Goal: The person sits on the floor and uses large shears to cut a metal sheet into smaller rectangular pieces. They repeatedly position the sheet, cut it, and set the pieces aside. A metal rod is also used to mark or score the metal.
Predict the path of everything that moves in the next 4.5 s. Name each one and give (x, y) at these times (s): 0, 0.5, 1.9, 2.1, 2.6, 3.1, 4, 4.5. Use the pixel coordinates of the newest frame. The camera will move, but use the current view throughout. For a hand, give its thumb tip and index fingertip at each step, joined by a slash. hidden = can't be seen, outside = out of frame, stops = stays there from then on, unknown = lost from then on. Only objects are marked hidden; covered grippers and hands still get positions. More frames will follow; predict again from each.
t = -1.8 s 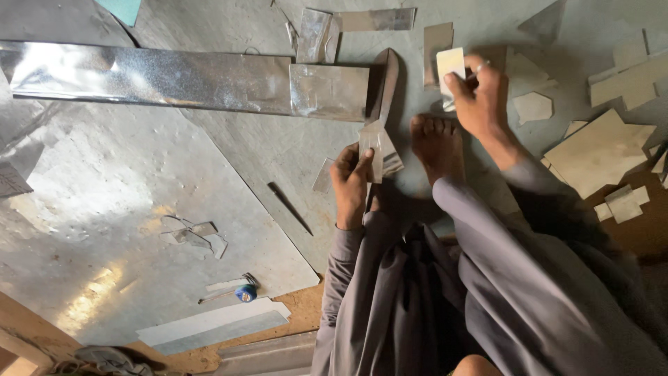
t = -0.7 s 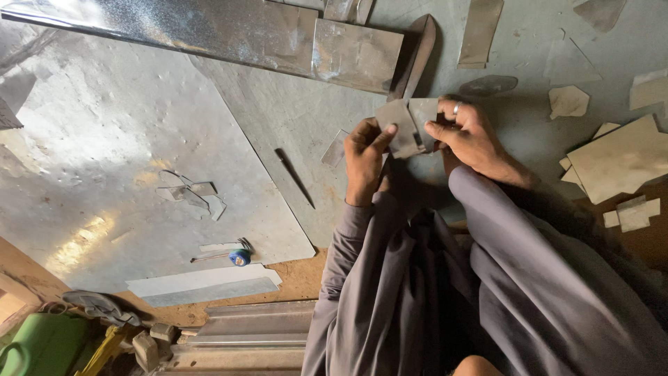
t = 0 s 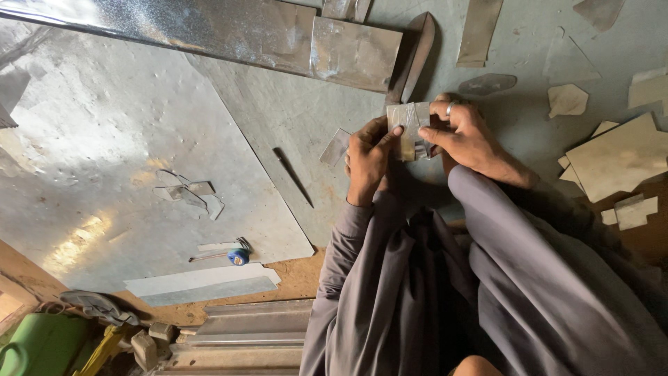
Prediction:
long shiny metal strip: (207, 29) (207, 29) (207, 29) (207, 29) (207, 29) (207, 29) (210, 22) (257, 78)
rectangular metal template: (403, 131) (402, 133) (391, 130) (390, 128) (395, 124) (390, 123) (355, 123) (412, 82)
small cut metal rectangle: (423, 128) (419, 132) (491, 20) (499, 21) (517, 16) stops
small cut metal rectangle: hidden hidden (408, 138) (408, 132) (413, 128) (422, 108) (498, 30) (498, 30)
left hand: (398, 129)/(397, 117) (395, 131)/(389, 118) (384, 129)/(384, 127) (382, 126)/(382, 124) (387, 123)/(389, 119) (382, 122)/(382, 118) (349, 132)/(342, 126) (410, 85)/(397, 72)
right hand: (422, 131)/(419, 121) (421, 137)/(419, 122) (475, 36)/(504, 20) (493, 29)/(501, 29) (493, 51)/(510, 42) (429, 116)/(433, 100) (387, 67)/(405, 39) (429, 91)/(440, 62)

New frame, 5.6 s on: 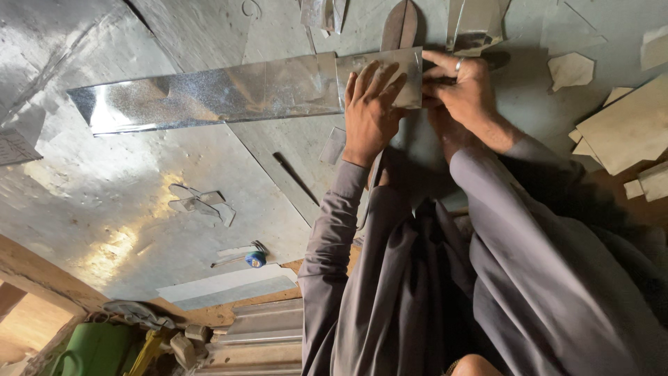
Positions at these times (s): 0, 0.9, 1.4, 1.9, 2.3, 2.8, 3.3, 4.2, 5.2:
long shiny metal strip: (248, 91) (245, 91) (228, 58) (308, 59) (313, 70) (311, 80) (300, 92) (281, 97) (172, 57)
large metal shears: (402, 37) (402, 37) (385, 113) (392, 117) (391, 115) (393, 114) (399, 109) (400, 105) (395, 93)
rectangular metal template: (408, 78) (414, 74) (439, 30) (432, 42) (433, 47) (432, 50) (432, 52) (434, 48) (440, 79)
left hand: (406, 112)/(405, 73) (407, 113)/(408, 71) (370, 220)/(362, 212) (374, 221)/(371, 206) (372, 226)/(371, 201) (371, 217)/(362, 198) (372, 203)/(361, 209) (375, 201)/(366, 208) (368, 192)/(351, 190)
right hand: (423, 84)/(421, 52) (429, 81)/(429, 72) (432, 50)/(455, 33) (432, 67)/(430, 48) (430, 71)/(424, 54) (426, 76)/(419, 61) (425, 78)/(423, 63) (427, 73)/(430, 56) (433, 97)/(456, 80)

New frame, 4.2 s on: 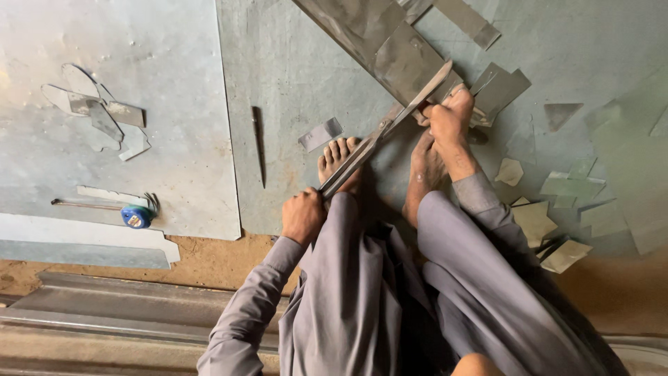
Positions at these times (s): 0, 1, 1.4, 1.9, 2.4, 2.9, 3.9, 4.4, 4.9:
long shiny metal strip: (376, 42) (337, 6) stops
large metal shears: (389, 122) (381, 112) (375, 106) stops
rectangular metal template: (443, 92) (440, 117) (396, 142) (387, 129) (417, 131) (420, 130) (424, 137) (426, 126) (421, 129)
shiny dark metal rectangle: hidden (445, 122) (403, 155) (476, 82) (484, 87) stops
left hand: (325, 198)/(311, 202) (322, 187)/(307, 179) (390, 147)/(381, 136) (380, 125)/(374, 125) (412, 128)/(408, 120) (422, 159)/(419, 111) (418, 170)/(411, 103) (400, 145)/(396, 140) (396, 151)/(396, 145)
right hand: (426, 108)/(437, 96) (428, 129)/(451, 125) (393, 164)/(415, 147) (453, 86)/(500, 77) (440, 127)/(450, 113) (421, 130)/(420, 126) (431, 134)/(433, 138) (440, 124)/(440, 131) (426, 129)/(425, 129)

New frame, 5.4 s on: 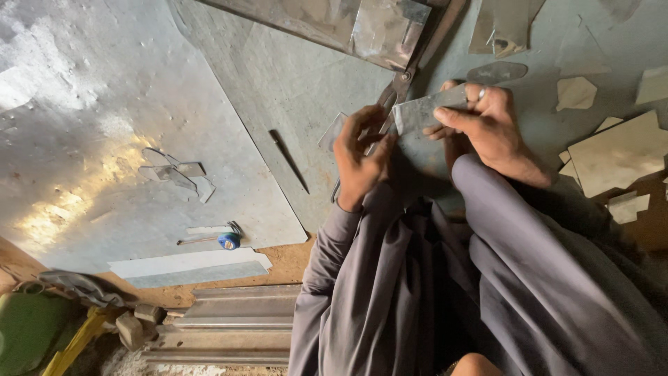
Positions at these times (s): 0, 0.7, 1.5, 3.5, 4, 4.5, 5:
rectangular metal template: (430, 111) (417, 123) (451, 106) (420, 132) (448, 120) (434, 124) (485, 64)
left hand: (389, 134)/(385, 112) (395, 119)/(385, 120) (439, 164)/(449, 151) (407, 140)/(408, 140) (436, 137)/(433, 124) (428, 138)/(416, 135) (424, 133)/(416, 125)
right hand: (440, 113)/(436, 109) (415, 137)/(416, 131) (470, 62)/(437, 82) (442, 108)/(431, 99) (456, 122)/(454, 115) (442, 127)/(442, 115) (501, 64)/(502, 55)

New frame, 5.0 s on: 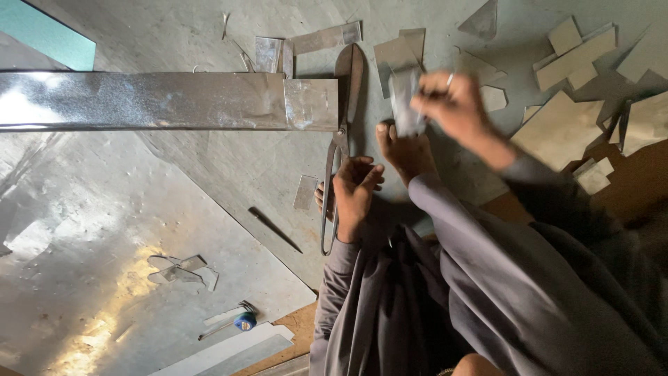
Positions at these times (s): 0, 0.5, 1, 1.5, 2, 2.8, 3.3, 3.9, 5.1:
large metal shears: (341, 137) (341, 137) (339, 134) (336, 138) (340, 145) (309, 213) (293, 234) (293, 193) (284, 212)
rectangular metal template: (407, 101) (451, 13) (459, 7) (452, 102) (567, 162) (622, 102) (622, 175) stops
small dull metal plate: (306, 192) (306, 192) (306, 192) (306, 192) (306, 192) (306, 192) (306, 192) (306, 192) (329, 158)
left hand: (380, 168)/(373, 164) (370, 173)/(368, 174) (361, 169)/(359, 168) (352, 170)/(325, 163) (362, 183)/(339, 183) (361, 219)/(342, 220) (344, 226)/(326, 229) (314, 194)/(302, 191) (329, 160)/(321, 152)
right hand: (418, 97)/(417, 91) (385, 130)/(387, 132) (389, 135)/(390, 133) (468, 106)/(472, 96) (588, 169)/(593, 161) (640, 104)/(648, 101) (633, 91)/(642, 94) (481, 72)/(499, 57) (425, 104)/(430, 90)

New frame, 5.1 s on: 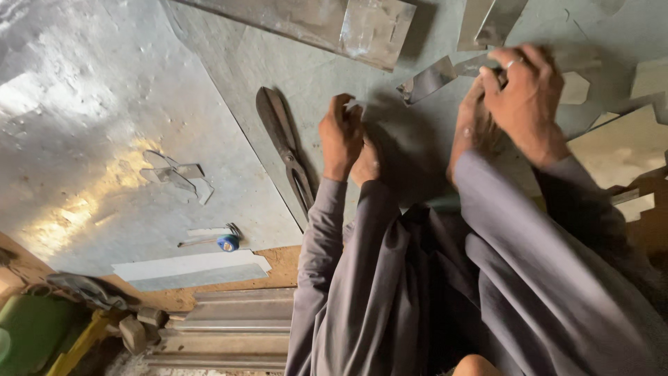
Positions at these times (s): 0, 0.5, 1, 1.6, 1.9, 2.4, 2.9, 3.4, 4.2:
large metal shears: (289, 159) (289, 159) (289, 159) (289, 159) (289, 159) (289, 159) (286, 162) (256, 152) (247, 158)
thin pointed metal rod: (290, 166) (290, 166) (290, 166) (290, 166) (290, 166) (290, 166) (290, 166) (290, 166) (353, 81)
shiny dark metal rectangle: (429, 80) (429, 80) (429, 80) (392, 89) (393, 91) stops
oval metal template: (473, 66) (479, 63) (483, 58) (488, 56) (487, 62) (508, 65) (453, 95) (401, 104) (390, 95)
small dull metal plate: (355, 108) (364, 108) (306, 110) stops
left hand: (355, 109)/(348, 98) (351, 108)/(353, 89) (357, 105)/(345, 90) (369, 107)/(364, 79) (376, 110)/(360, 85) (364, 132)/(350, 117) (305, 192)/(286, 189) (378, 130)/(371, 118) (374, 99)/(356, 105)
right hand: (482, 76)/(493, 61) (486, 74)/(508, 56) (504, 65)/(515, 61) (501, 72)/(513, 63) (505, 75)/(512, 68) (520, 76)/(527, 62) (483, 97)/(488, 83) (431, 101)/(434, 92) (421, 101)/(416, 80)

